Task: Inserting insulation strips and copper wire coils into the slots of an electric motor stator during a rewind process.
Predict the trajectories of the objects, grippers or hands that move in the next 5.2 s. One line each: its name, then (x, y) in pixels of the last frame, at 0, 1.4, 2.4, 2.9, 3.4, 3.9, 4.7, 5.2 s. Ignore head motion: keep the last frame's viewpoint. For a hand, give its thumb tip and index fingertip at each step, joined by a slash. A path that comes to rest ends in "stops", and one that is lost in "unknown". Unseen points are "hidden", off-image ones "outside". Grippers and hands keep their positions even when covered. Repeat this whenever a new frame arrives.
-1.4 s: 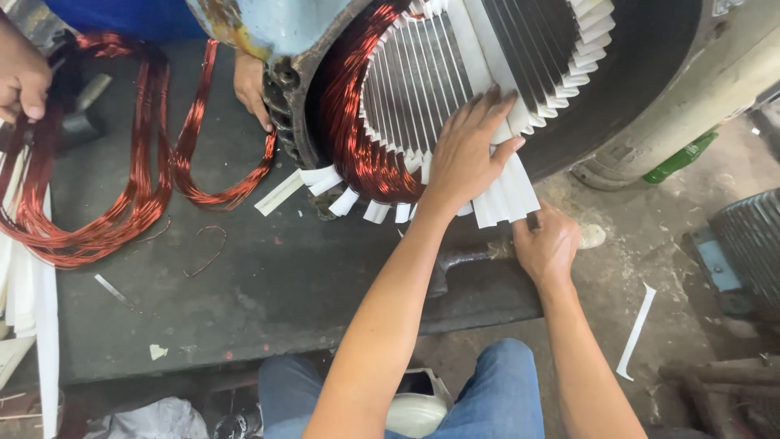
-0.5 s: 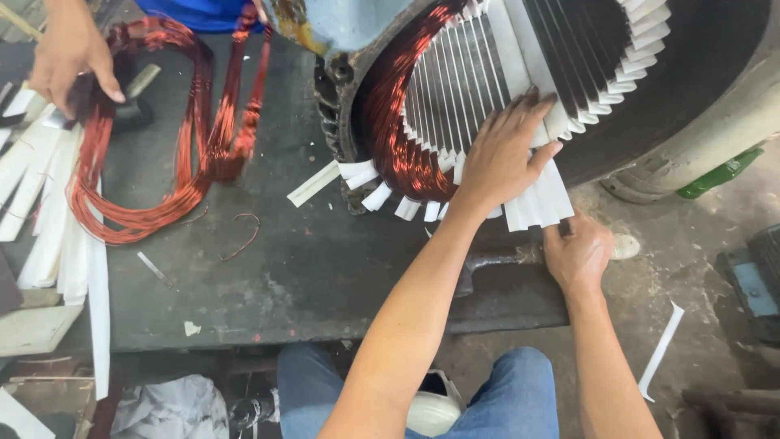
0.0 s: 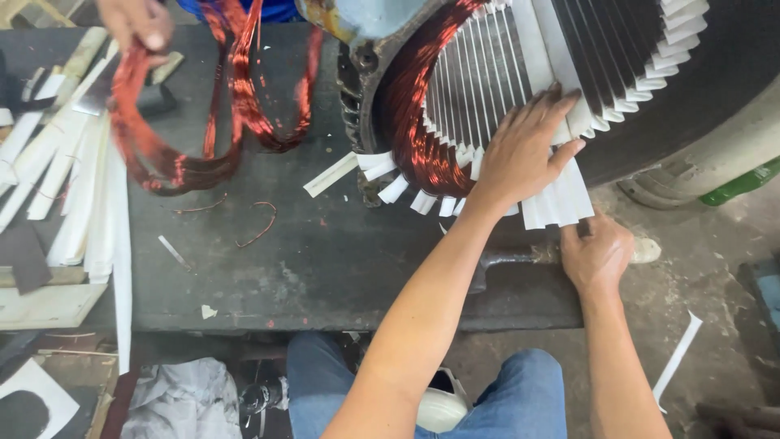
right hand: (571, 214)/(588, 245) (572, 214)/(588, 244) (575, 217)/(586, 243) (575, 207)/(582, 239) (574, 207)/(582, 236) stops

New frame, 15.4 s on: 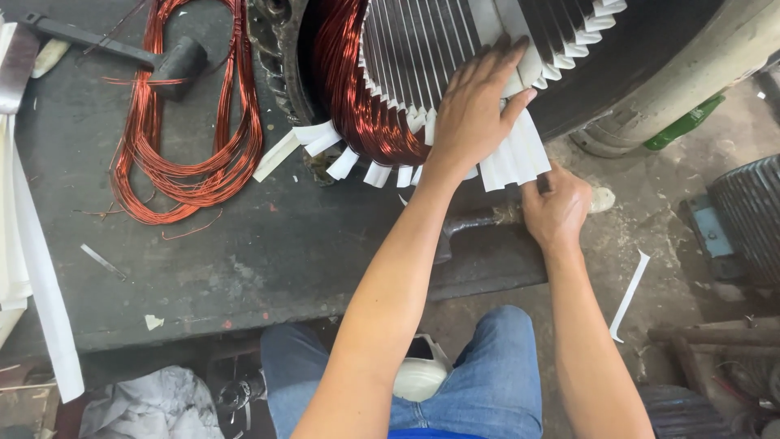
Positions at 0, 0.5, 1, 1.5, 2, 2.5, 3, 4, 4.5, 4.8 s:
right hand: (527, 168)/(543, 194) (528, 168)/(541, 194) (553, 160)/(551, 155) unknown

